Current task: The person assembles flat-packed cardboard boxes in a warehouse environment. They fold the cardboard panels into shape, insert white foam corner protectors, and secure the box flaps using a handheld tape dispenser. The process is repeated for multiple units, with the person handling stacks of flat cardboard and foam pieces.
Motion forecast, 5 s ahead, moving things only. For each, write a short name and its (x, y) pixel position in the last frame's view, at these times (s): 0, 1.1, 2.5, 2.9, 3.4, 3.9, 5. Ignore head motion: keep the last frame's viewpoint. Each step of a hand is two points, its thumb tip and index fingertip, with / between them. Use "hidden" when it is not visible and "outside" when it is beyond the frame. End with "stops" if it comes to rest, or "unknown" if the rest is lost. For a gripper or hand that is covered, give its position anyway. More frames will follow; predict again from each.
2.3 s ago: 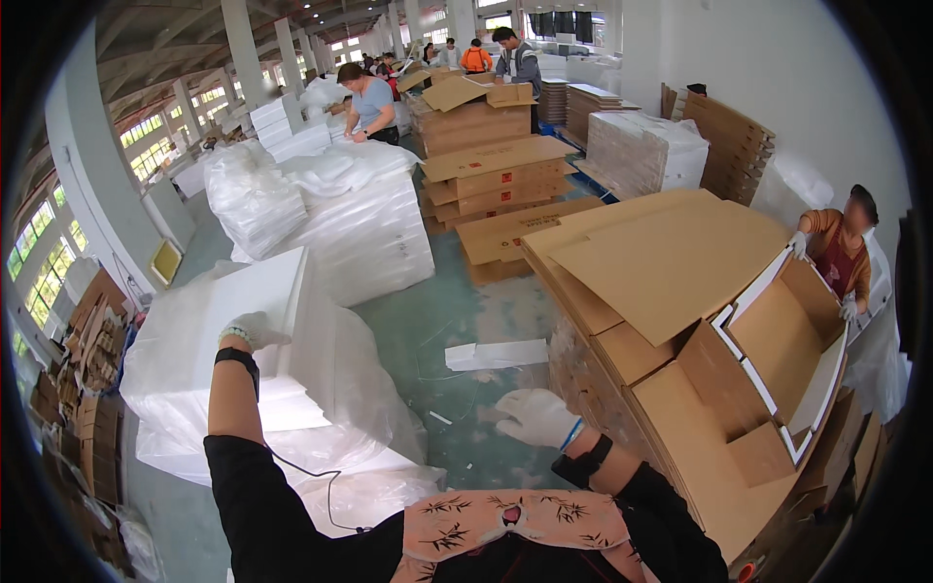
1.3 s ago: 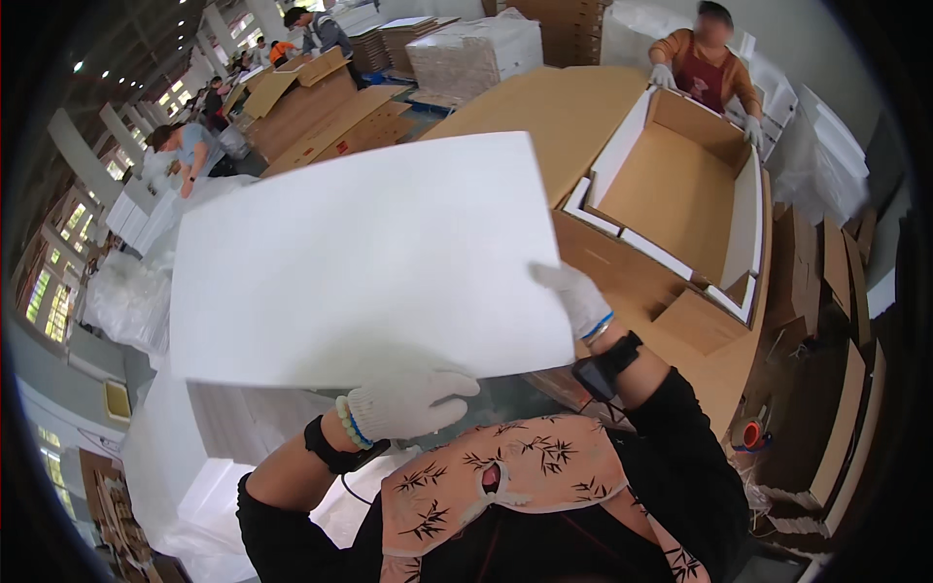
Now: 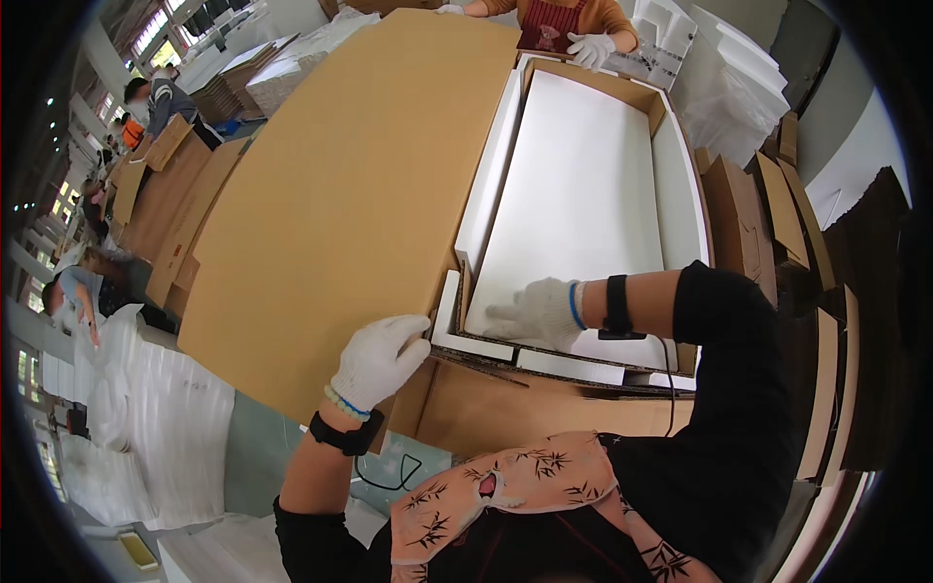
white foam sheet: (571, 204) (637, 284) hidden hidden hidden hidden hidden
large flat cardboard box blank printed Drawer Chest: (357, 197) (576, 373) (576, 373) (576, 373) (590, 334) (560, 336) (500, 299)
left hand: (422, 342)/(421, 326) (573, 482)/(572, 483) (654, 526)/(617, 550) (634, 534)/(605, 541) (450, 408)/(424, 441) (368, 407)/(362, 433) (400, 418)/(380, 402)
right hand: (553, 339)/(493, 324) (642, 372)/(635, 361) (647, 547)/(648, 541) (721, 480)/(726, 475) (745, 450)/(745, 450) (742, 473)/(744, 470) (482, 441)/(480, 427)

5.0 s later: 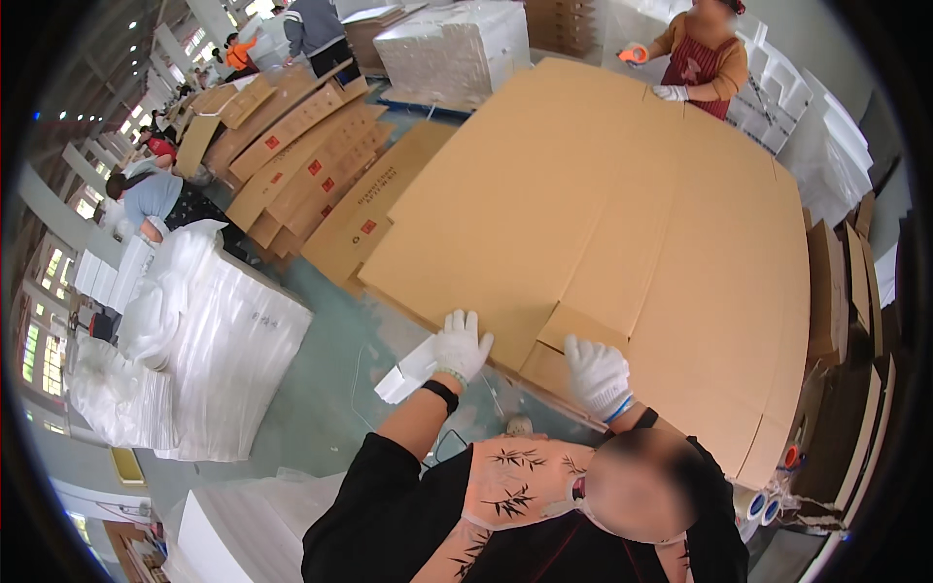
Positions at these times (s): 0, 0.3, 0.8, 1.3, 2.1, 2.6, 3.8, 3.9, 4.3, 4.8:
large flat cardboard box blank printed Drawer Chest: (612, 240) (623, 222) (617, 210) (807, 226) (712, 275) (710, 276) (720, 305) (711, 299) (706, 311) (726, 290)
orange and blue tape dispenser: (789, 458) (789, 458) (789, 458) (789, 458) (789, 458) (789, 458) (789, 458) (789, 458) (782, 452) (820, 388)
left hand: (489, 337)/(472, 317) (433, 311)/(418, 304) (403, 255)/(400, 240) (744, 422)/(806, 347) (653, 317)/(609, 289) (661, 310)/(627, 301) (647, 331)/(674, 288) (646, 330)/(677, 290) (646, 341)/(670, 298) (663, 350)/(681, 304)
right hand: (575, 368)/(577, 352) (598, 328)/(605, 330) (630, 331)/(635, 324) (656, 364)/(665, 356) (702, 397)/(716, 390) (772, 408)/(781, 412) (762, 398)/(763, 393) (776, 416)/(786, 409) (776, 461)/(773, 460) (808, 368)/(797, 350)

